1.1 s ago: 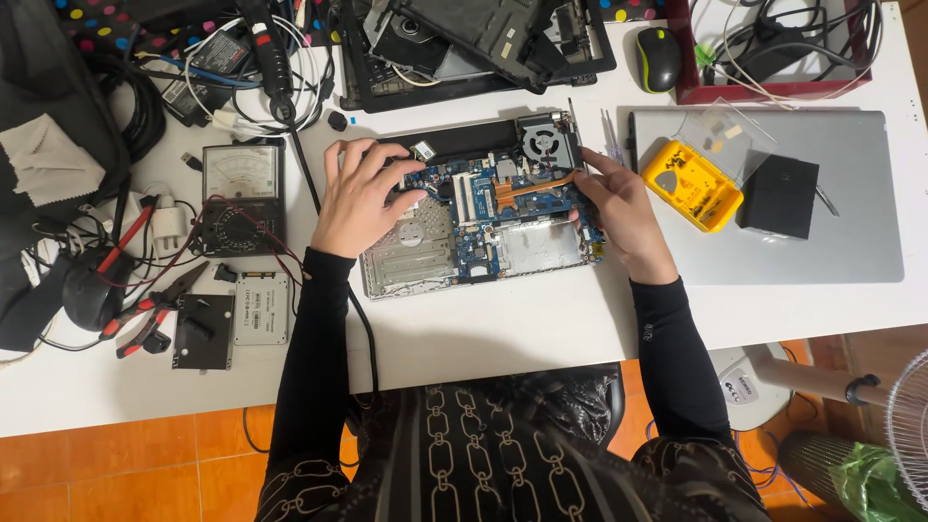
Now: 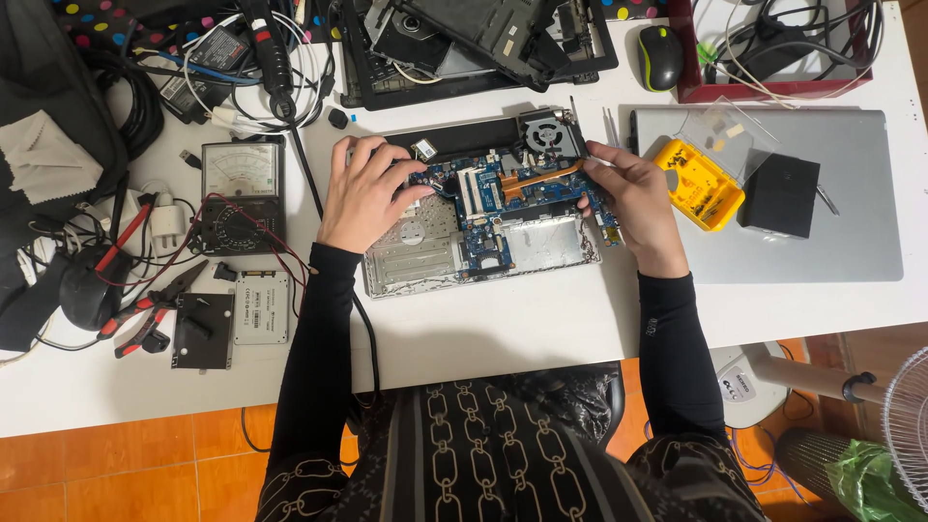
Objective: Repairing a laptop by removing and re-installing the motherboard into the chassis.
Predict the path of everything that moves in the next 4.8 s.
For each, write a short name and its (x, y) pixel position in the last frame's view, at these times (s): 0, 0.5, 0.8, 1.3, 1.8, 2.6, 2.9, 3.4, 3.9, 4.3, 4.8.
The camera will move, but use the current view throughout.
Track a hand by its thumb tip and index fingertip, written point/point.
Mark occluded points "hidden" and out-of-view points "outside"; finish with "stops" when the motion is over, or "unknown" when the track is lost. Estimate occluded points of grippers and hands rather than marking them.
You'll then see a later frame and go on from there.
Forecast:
blue laptop motherboard with fan and copper heat pipe: (516, 190) (516, 175) (512, 157) (502, 145) (507, 150) (513, 190) stops
left hand: (430, 193)/(419, 170) (428, 183)/(416, 165) (426, 177)/(415, 162) (422, 174)/(411, 157) (434, 203)/(430, 180) (432, 194)/(424, 193) (436, 191)/(425, 187) stops
right hand: (593, 165)/(586, 149) (612, 172)/(588, 131) (589, 154)/(582, 121) (573, 121)/(571, 111) (577, 128)/(570, 117) (603, 181)/(563, 157) stops

